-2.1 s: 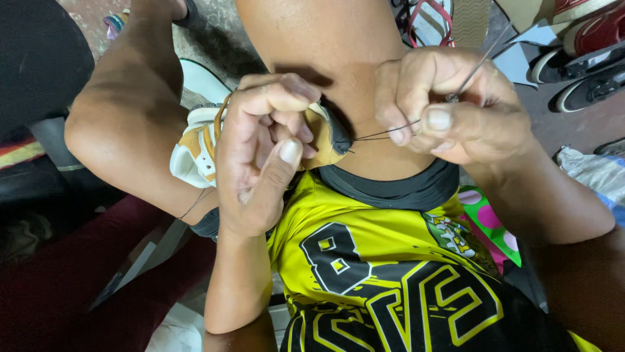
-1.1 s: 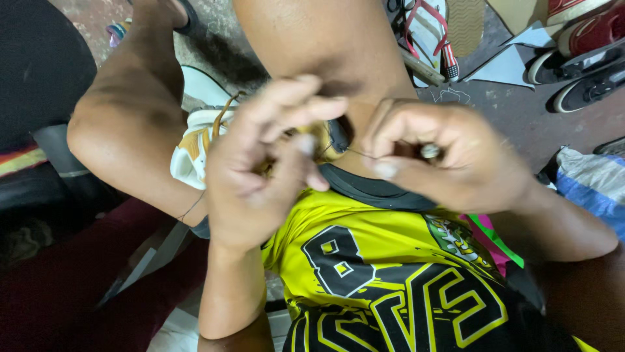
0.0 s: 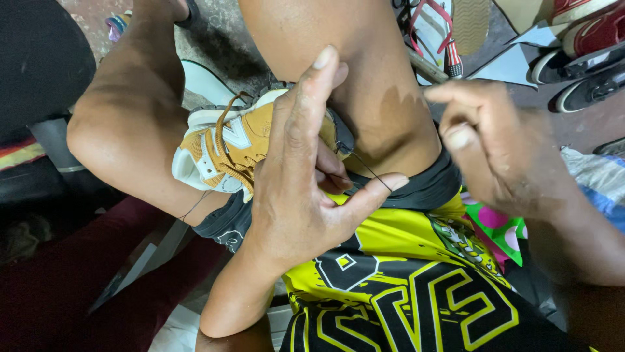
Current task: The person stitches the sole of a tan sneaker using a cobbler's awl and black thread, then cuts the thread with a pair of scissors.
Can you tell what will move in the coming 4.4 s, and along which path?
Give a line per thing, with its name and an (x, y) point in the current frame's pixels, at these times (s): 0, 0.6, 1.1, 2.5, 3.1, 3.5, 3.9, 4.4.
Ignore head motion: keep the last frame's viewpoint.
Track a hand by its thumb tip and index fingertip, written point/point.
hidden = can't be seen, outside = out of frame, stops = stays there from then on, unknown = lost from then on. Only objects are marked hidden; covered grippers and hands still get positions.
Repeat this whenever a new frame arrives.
tan sneaker: (256, 139) (256, 139) (250, 150) (258, 142) (272, 133) stops
wooden-handled awl: hidden (466, 156) (411, 132) hidden hidden hidden (443, 145) (446, 137)
black thread: (373, 173) (385, 145) (208, 206) (176, 183) (162, 194) (377, 143) (374, 144) (389, 138)
left hand: (398, 183)/(314, 62) (301, 185)/(268, 143) (240, 203)/(230, 207) (231, 170)/(225, 160) (242, 154)/(239, 148) (241, 157)/(237, 151) (230, 155)/(219, 174) (240, 161)/(239, 153)
right hand: (457, 129)/(449, 105) (430, 159)/(440, 109) (375, 148)/(387, 89) (355, 139)/(381, 72) (372, 192)/(363, 71) (382, 177)/(379, 71) (389, 154)/(401, 147) (414, 141)/(419, 144)

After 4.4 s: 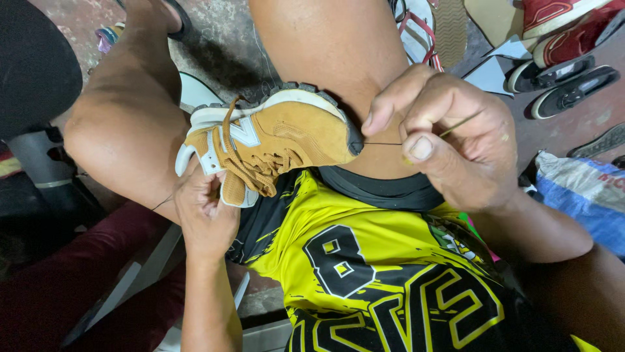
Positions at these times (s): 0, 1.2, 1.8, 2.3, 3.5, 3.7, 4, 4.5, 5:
tan sneaker: (269, 145) (286, 153) (290, 150) (285, 151) (275, 147) (272, 144) (264, 144) (255, 145) (244, 131)
wooden-handled awl: (439, 137) (447, 71) (400, 161) (399, 171) (376, 153) (374, 147) (371, 135) (367, 131) (363, 126)
black thread: (383, 144) (357, 155) stops
left hand: (239, 170)/(237, 163) (330, 185)/(298, 118) (345, 178)/(339, 126) (346, 179)/(335, 128) (337, 167)/(332, 115) (339, 161)/(338, 110) (343, 148)/(339, 99) (341, 138)/(335, 94) (284, 150)/(257, 146)
right hand: (411, 141)/(415, 145) (454, 37)/(441, 40) (400, 169)/(384, 150) (389, 173)/(362, 150) (402, 164)/(370, 143) (411, 167)/(376, 137) (415, 162)/(380, 130) (387, 144)/(361, 119) (424, 165)/(378, 129)

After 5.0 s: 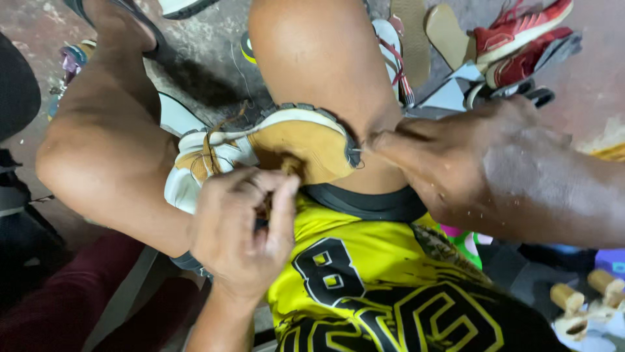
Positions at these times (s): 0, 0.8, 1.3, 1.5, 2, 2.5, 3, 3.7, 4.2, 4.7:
tan sneaker: (266, 156) (265, 168) (262, 180) (260, 176) (261, 167) (249, 176) (234, 193) (245, 187) (253, 172) (269, 175)
wooden-handled awl: (373, 151) (379, 157) (369, 159) (367, 155) (376, 155) (387, 155) (399, 155) stops
black thread: (360, 164) (360, 164) (360, 164) (360, 164) (283, 198) (208, 231) (137, 262) (160, 266) (207, 240) (161, 249)
left hand: (302, 174)/(280, 171) (243, 203)/(231, 196) (238, 205)/(256, 157) (247, 205)/(266, 154) (267, 201)/(279, 165) (259, 179)/(274, 142) (92, 294)/(115, 292) (227, 234)/(207, 211) (183, 263)/(189, 262) (290, 222)/(291, 191)
right hand: (428, 186)/(386, 154) (416, 171)/(383, 150) (415, 174)/(382, 153) (409, 175)/(374, 153) (393, 164)/(380, 157) (352, 152)/(361, 139) (336, 230)/(298, 194) (266, 231)/(255, 230) (272, 210)/(247, 214) (273, 251)/(256, 275)

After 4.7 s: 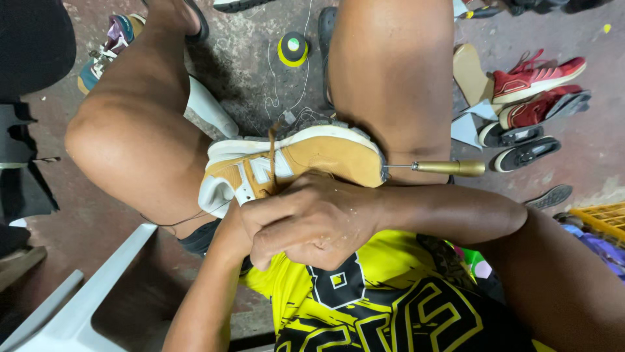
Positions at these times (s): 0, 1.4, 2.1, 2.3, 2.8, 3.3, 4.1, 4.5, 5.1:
tan sneaker: (291, 164) (290, 172) (283, 170) (286, 170) (287, 173) (340, 166) stops
wooden-handled awl: (439, 167) (381, 163) (413, 159) (422, 157) (445, 154) (478, 158) (459, 179) (462, 185) (450, 174)
black thread: (171, 223) (174, 224) (180, 217) (181, 214) (419, 158) (432, 161) (463, 165) (466, 172) (443, 176)
left hand: (300, 216)/(305, 185) (292, 215)/(298, 178) (274, 191)/(279, 171) (269, 191)/(275, 171) (260, 189)/(266, 169) (276, 200)/(270, 186) (376, 153)/(372, 141) (372, 146)/(378, 106) (423, 203)/(442, 103)
right hand: (289, 240)/(272, 261) (421, 176)/(400, 162) (423, 187)/(406, 158) (423, 171)/(414, 159) (421, 179)/(472, 152) (440, 178)/(490, 158) (398, 197)/(411, 169) (416, 191)/(418, 185) (412, 186)/(424, 171)

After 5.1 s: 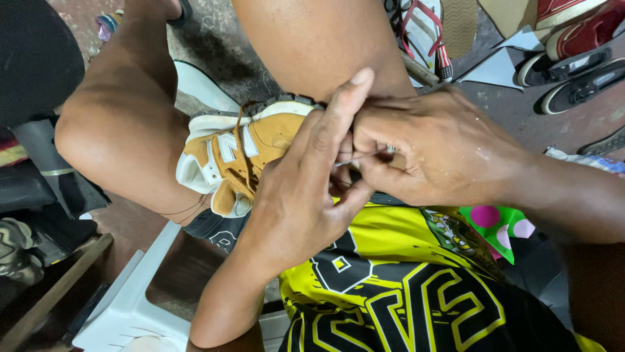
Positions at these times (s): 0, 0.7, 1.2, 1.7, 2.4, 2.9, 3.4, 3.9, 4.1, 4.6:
tan sneaker: (262, 152) (262, 152) (251, 160) (253, 154) (244, 156) (246, 147) (268, 148) stops
wooden-handled awl: (390, 150) (396, 145) (400, 141) (405, 118) (385, 131) (387, 126) (383, 144) (412, 140) (384, 150) (432, 117)
black thread: (347, 162) (371, 178) (282, 178) (220, 178) (199, 191) (190, 196) (177, 203) (357, 154) (347, 155) (376, 143)
left hand: (373, 182)/(352, 72) (374, 180)/(334, 77) (235, 214)/(191, 192) (160, 223)/(180, 226) (108, 229)/(110, 241) (171, 221)/(166, 194) (248, 167)/(252, 166) (236, 162)/(245, 153) (237, 161)/(243, 151) (247, 168)/(241, 145)
right hand: (367, 163)/(379, 144) (407, 162)/(400, 132) (362, 170)/(375, 102) (357, 140)/(377, 81) (344, 147)/(354, 100) (345, 139)/(359, 93) (349, 181)/(356, 93) (378, 180)/(372, 117) (355, 164)/(368, 153) (412, 130)/(408, 138)

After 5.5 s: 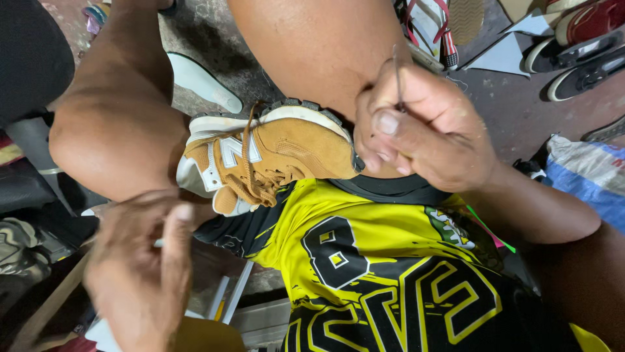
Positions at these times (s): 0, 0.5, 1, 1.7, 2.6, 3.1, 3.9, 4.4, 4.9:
tan sneaker: (269, 154) (289, 142) (301, 129) (274, 138) (266, 152) (225, 182) (238, 164) (256, 153) (264, 145)
wooden-handled awl: (400, 108) (397, 148) (401, 149) hidden hidden hidden (435, 129) stops
black thread: (357, 158) (194, 201) (194, 201) (194, 201) (194, 201) (191, 206) (186, 213) (178, 213) (258, 179)
left hand: (182, 206)/(170, 207) (346, 167)/(341, 106) (345, 163)/(339, 111) (346, 160)/(332, 113) (347, 154)/(336, 108) (211, 208)/(175, 201) (241, 199)/(230, 184) (225, 204)/(222, 200) (223, 214)/(218, 210)
right hand: (387, 115)/(395, 131) (404, 153)/(380, 138) (392, 153)/(369, 139) (421, 180)/(366, 141) (380, 154)/(358, 123) (325, 224)/(294, 175) (287, 208)/(266, 206) (302, 200)/(287, 199) (312, 206)/(291, 200)

